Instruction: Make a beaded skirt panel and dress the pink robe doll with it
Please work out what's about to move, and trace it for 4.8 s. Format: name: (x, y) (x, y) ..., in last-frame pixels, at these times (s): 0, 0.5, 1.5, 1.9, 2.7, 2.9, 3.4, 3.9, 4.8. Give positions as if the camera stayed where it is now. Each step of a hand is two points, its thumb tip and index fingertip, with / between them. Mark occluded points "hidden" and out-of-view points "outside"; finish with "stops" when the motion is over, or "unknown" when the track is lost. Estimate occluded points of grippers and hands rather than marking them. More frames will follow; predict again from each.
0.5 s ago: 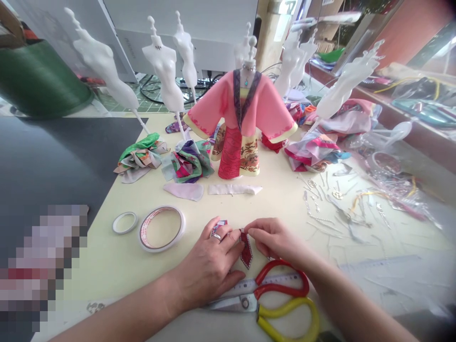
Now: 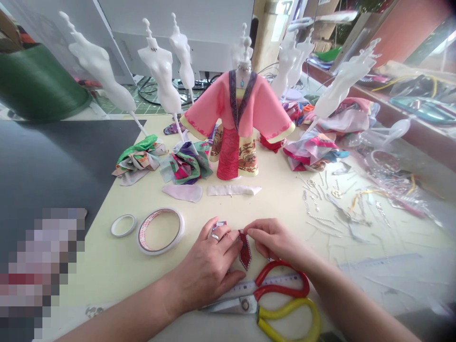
left hand: (243, 271)/(245, 241) (242, 269)/(246, 239) (243, 269)/(245, 240) (247, 271)/(246, 243) (255, 287)/(247, 241) (255, 286)/(247, 240) (253, 286)/(248, 240) (249, 282)/(246, 243) (205, 299)/(207, 306)
right hand: (248, 231)/(247, 244) (249, 230)/(246, 243) (242, 220)/(244, 240) (242, 221)/(251, 243) (255, 238)/(247, 235) (253, 241)/(247, 240) (252, 240)/(248, 240) (253, 243)/(249, 244) (290, 303)/(276, 298)

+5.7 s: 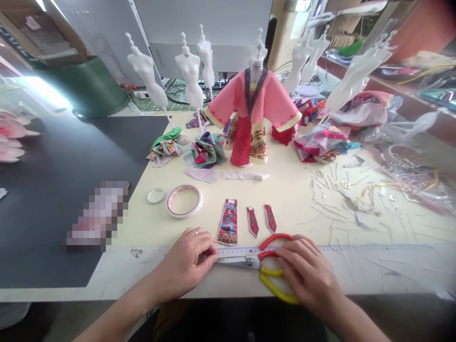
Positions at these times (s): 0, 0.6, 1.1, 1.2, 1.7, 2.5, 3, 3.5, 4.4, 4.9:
scissors with red and yellow handles: (261, 263) (261, 264) (263, 275) (264, 274) (264, 271) (266, 271) (267, 272) (277, 271) (328, 189) (320, 200)
left hand: (214, 251)/(212, 262) (214, 250)/(211, 261) (216, 254)/(210, 266) (216, 254)/(210, 266) (217, 256)/(211, 267) (216, 255)/(211, 266) (216, 254)/(211, 266) (214, 251)/(208, 262) (214, 249)/(211, 260) (222, 262)/(220, 271)
right hand: (285, 261)/(274, 253) (281, 275)/(270, 252) (289, 286)/(277, 265) (290, 285)/(279, 265) (280, 278)/(276, 262) (277, 276)/(277, 263) (279, 281)/(274, 260) (289, 282)/(286, 260) (331, 197)/(336, 184) (319, 209)/(325, 194)

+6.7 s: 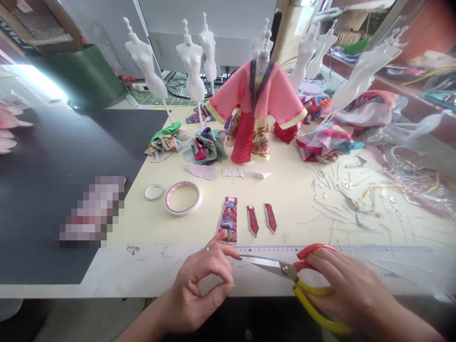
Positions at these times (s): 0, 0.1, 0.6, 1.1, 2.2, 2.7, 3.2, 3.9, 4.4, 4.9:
scissors with red and yellow handles: (296, 273) (296, 273) (296, 273) (307, 250) (309, 177) stops
left hand: (228, 284)/(231, 287) (228, 284)/(231, 287) (228, 284)/(231, 289) (229, 282)/(232, 287) (227, 265)/(232, 272) (228, 265)/(232, 271) (227, 262)/(226, 267) (227, 255)/(227, 259) (246, 250)/(247, 254) (252, 250)/(257, 256)
right hand: (304, 280)/(303, 262) (304, 280)/(303, 262) (303, 280)/(303, 262) (312, 258)/(314, 242) (308, 182)/(317, 181) (307, 182)/(315, 183) (310, 186)/(314, 181) (275, 230)/(276, 235) (268, 256)/(259, 250) (265, 253)/(258, 257)

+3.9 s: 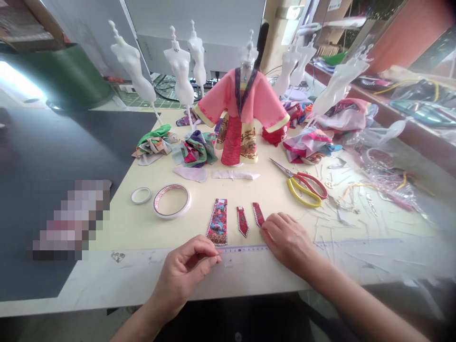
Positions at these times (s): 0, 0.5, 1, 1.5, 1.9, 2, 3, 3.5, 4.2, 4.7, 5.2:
left hand: (216, 256)/(216, 260) (233, 250)/(235, 253) (240, 249)/(244, 255) (247, 244)/(253, 233) (258, 232)/(258, 216) (258, 233)/(258, 212) (258, 232)/(258, 212) (258, 232)/(258, 212) (257, 232)/(259, 213) stops
right hand: (263, 229)/(264, 234) (254, 254)/(246, 248) (252, 252)/(245, 256) (265, 209)/(262, 215) (263, 202)/(259, 209) (261, 203)/(257, 209) (262, 207)/(264, 216) (262, 205)/(264, 216) (261, 205)/(263, 217) (261, 206)/(257, 214) (261, 205)/(258, 215)

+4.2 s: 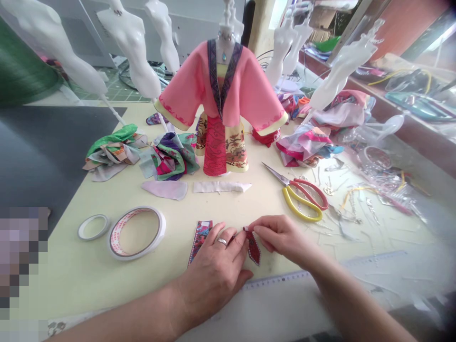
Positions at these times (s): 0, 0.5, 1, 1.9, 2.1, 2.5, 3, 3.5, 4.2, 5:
small red pointed fabric strip with beaded edge: (253, 248) (253, 247) (254, 247) (256, 249) (256, 249) (257, 249) (257, 250) (255, 249) (253, 260) (256, 263)
left hand: (251, 267)/(252, 239) (250, 266)/(251, 239) (249, 265)/(253, 241) (259, 280)/(254, 241) (261, 286)/(255, 240) (262, 288)/(256, 238) (262, 287)/(255, 238) (261, 285)/(255, 240) (248, 260)/(251, 259) (245, 271)/(255, 261)
right hand: (255, 230)/(258, 245) (255, 230)/(250, 240) (255, 229)/(252, 243) (255, 231)/(253, 247) (256, 229)/(253, 246) (259, 233)/(253, 242) (259, 231)/(255, 242) (260, 229)/(253, 234) (261, 225)/(256, 231) (254, 239)/(255, 243)

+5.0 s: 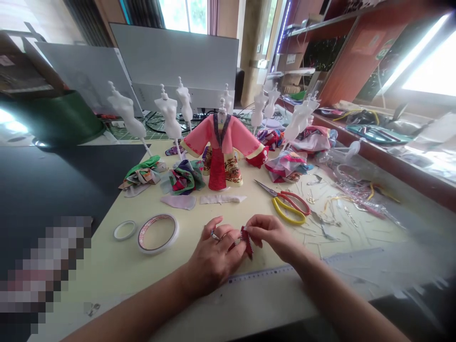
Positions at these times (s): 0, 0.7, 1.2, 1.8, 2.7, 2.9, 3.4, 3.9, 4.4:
small red pointed fabric strip with beaded edge: (248, 245) (230, 252) (228, 248) (228, 248) (228, 247) (228, 248) (227, 248) (227, 247) (227, 243)
left hand: (240, 251)/(247, 243) (230, 235)/(229, 241) (221, 230)/(220, 235) (219, 230)/(221, 236) (221, 227)/(222, 233) (220, 224)/(221, 232) (224, 225)/(223, 232) (224, 226)/(223, 235) (225, 224)/(224, 224)
right hand: (246, 228)/(248, 234) (234, 234)/(234, 240) (225, 230)/(227, 236) (228, 231)/(229, 236) (222, 231)/(227, 237) (222, 231)/(228, 237) (224, 232)/(228, 239) (223, 232)/(228, 240) (224, 226)/(229, 231)

